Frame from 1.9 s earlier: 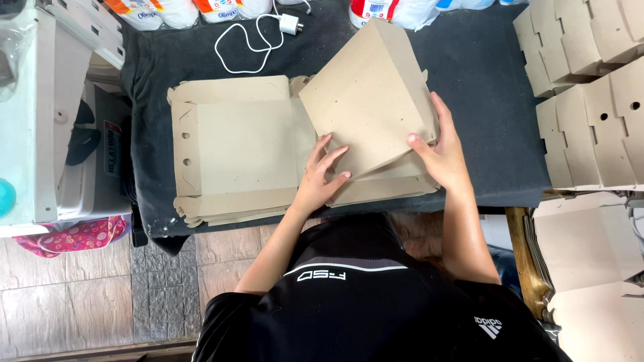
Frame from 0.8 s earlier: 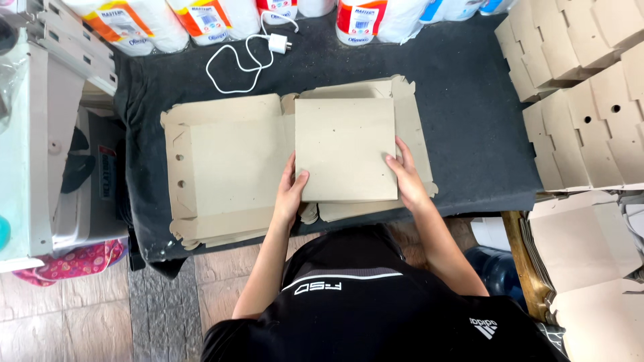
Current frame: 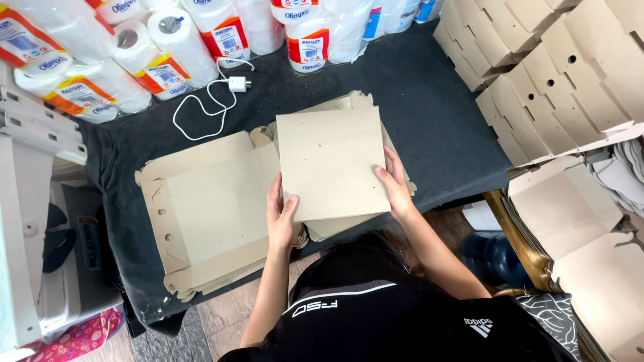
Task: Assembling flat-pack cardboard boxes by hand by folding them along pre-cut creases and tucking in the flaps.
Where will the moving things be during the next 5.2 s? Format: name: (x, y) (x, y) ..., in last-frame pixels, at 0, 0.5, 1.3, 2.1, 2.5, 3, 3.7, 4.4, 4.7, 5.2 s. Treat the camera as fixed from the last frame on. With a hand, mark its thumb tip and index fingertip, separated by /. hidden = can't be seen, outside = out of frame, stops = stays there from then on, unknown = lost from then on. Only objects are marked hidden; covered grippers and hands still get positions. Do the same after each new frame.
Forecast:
closed brown cardboard pizza box: (333, 163) (393, 145) (620, 74) outside outside outside hidden hidden hidden hidden
left hand: (296, 194)/(279, 174) (356, 205)/(326, 148) (442, 116)/(442, 56) outside outside (624, 17)/outside (402, 73)/(391, 47) (297, 106)/(287, 93) (295, 129)/(286, 117) (299, 137)/(285, 117)
right hand: (378, 166)/(385, 146) (450, 169)/(454, 150) (550, 222)/outside outside outside outside (451, 67)/(459, 45) (304, 97)/(296, 83) (305, 117)/(297, 105) (320, 125)/(313, 110)

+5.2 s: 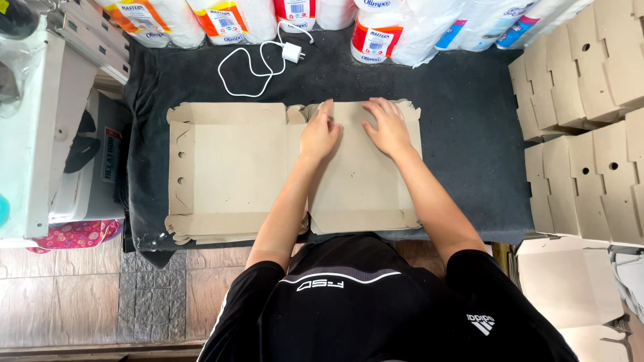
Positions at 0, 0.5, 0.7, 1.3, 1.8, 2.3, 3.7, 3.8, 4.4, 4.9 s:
brown cardboard pizza box blank: (293, 169) (295, 170) (294, 170) (289, 162) (286, 161) (291, 157) (386, 149) (386, 153) (389, 162) (385, 161)
left hand: (339, 127)/(332, 101) (331, 119)/(332, 117) (329, 117)/(329, 115) (309, 108)/(309, 104) (292, 200)/(285, 174) (244, 231)/(246, 216) (328, 214)/(332, 203) (338, 219)/(340, 203) (365, 216)/(370, 199) (409, 223)/(425, 188)
right hand: (364, 121)/(363, 104) (395, 122)/(403, 101) (403, 132)/(414, 110) (400, 176)/(400, 161) (439, 156)/(406, 152) (381, 208)/(379, 184) (456, 208)/(471, 198) (455, 209)/(477, 198) (482, 203)/(530, 192) (431, 210)/(476, 184)

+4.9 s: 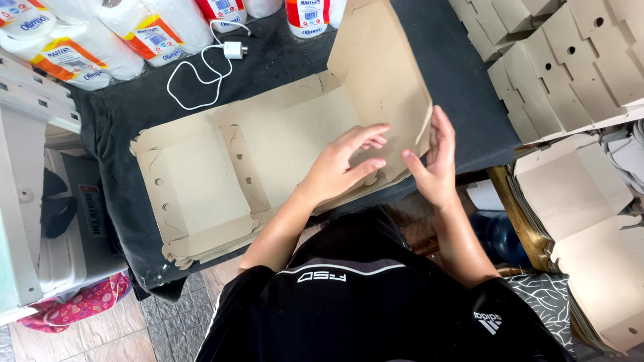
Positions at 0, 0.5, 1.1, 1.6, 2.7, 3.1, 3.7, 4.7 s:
brown cardboard pizza box blank: (347, 119) (342, 122) (338, 123) (333, 125) (327, 140) (316, 141) stops
left hand: (384, 165)/(389, 125) (390, 158)/(391, 117) (382, 152)/(369, 110) (381, 152)/(370, 112) (360, 158)/(367, 153) (360, 150)/(367, 150) (363, 151)/(370, 149) (364, 152)/(373, 151)
right hand: (407, 151)/(439, 108) (378, 163)/(402, 118) (379, 155)/(399, 109) (360, 150)/(376, 92) (427, 97)/(433, 68) (442, 97)/(442, 75) (432, 105)/(438, 81) (425, 109)/(432, 80)

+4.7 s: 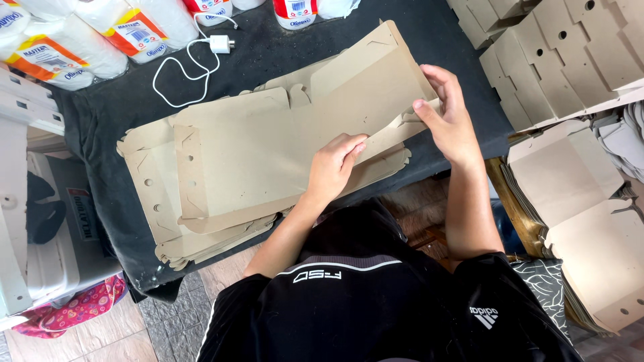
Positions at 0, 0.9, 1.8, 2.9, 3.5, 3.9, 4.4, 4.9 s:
brown cardboard pizza box blank: (307, 138) (302, 137) (302, 137) (263, 117) (253, 120) (261, 123) stops
left hand: (357, 146)/(366, 144) (355, 147)/(363, 147) (364, 164)/(368, 159) (328, 152)/(339, 142) (322, 141)/(317, 130) (310, 100)/(327, 112) (307, 95)/(322, 100) (307, 98)/(322, 97)
right hand: (417, 100)/(424, 69) (412, 110)/(413, 71) (422, 80)/(414, 62) (402, 85)/(391, 23) (385, 111)/(380, 68) (378, 118)/(385, 81) (391, 112)/(388, 84) (390, 109)/(393, 73)

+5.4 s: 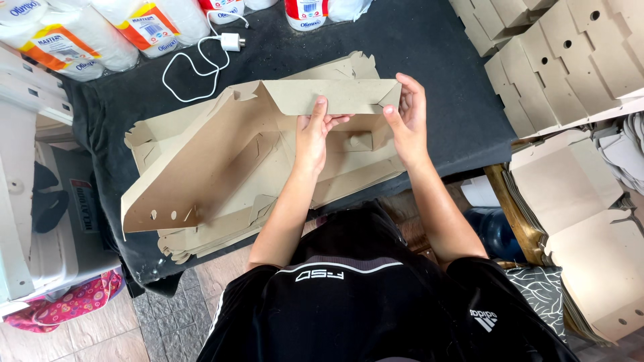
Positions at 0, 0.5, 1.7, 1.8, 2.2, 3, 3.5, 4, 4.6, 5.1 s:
brown cardboard pizza box blank: (274, 121) (271, 122) (252, 123) (249, 121) (246, 121) (246, 125) (249, 125) (253, 125) (254, 124) (258, 121)
left hand: (321, 96)/(337, 96) (310, 97)/(322, 99) (317, 118)/(317, 113) (310, 120)/(309, 109) (212, 128)/(229, 128) (219, 136)/(235, 152) (234, 133)/(249, 150) (240, 130)/(251, 124) (242, 128)/(253, 119) (247, 126)/(258, 117)
right hand: (389, 105)/(401, 73) (398, 110)/(402, 76) (254, 109)/(237, 90) (260, 102)/(237, 89) (260, 88)/(236, 86) (262, 92)/(230, 88) (246, 105)/(234, 90) (250, 101)/(237, 85) (250, 100)/(238, 85) (253, 98)/(241, 81)

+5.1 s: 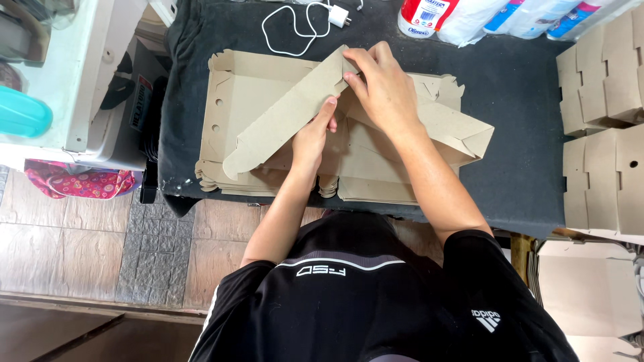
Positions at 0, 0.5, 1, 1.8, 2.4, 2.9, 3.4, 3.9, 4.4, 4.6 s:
brown cardboard pizza box blank: (342, 98) (342, 95) (340, 97) (346, 105) (360, 102) (371, 100) (372, 95) (375, 95) stops
left hand: (330, 98)/(341, 95) (326, 95)/(337, 93) (253, 121)/(276, 134) (237, 174)/(232, 174) (264, 186)/(256, 143) (304, 166)/(272, 129) (318, 156)/(288, 121) (324, 159)/(302, 122) stops
right hand: (350, 75)/(348, 55) (350, 73)/(347, 57) (333, 89)/(328, 63) (305, 89)/(263, 84) (349, 91)/(288, 87) (338, 112)/(293, 100) (316, 137)/(298, 126) (339, 123)/(325, 124) (337, 130)/(323, 124) (334, 132)/(317, 120)

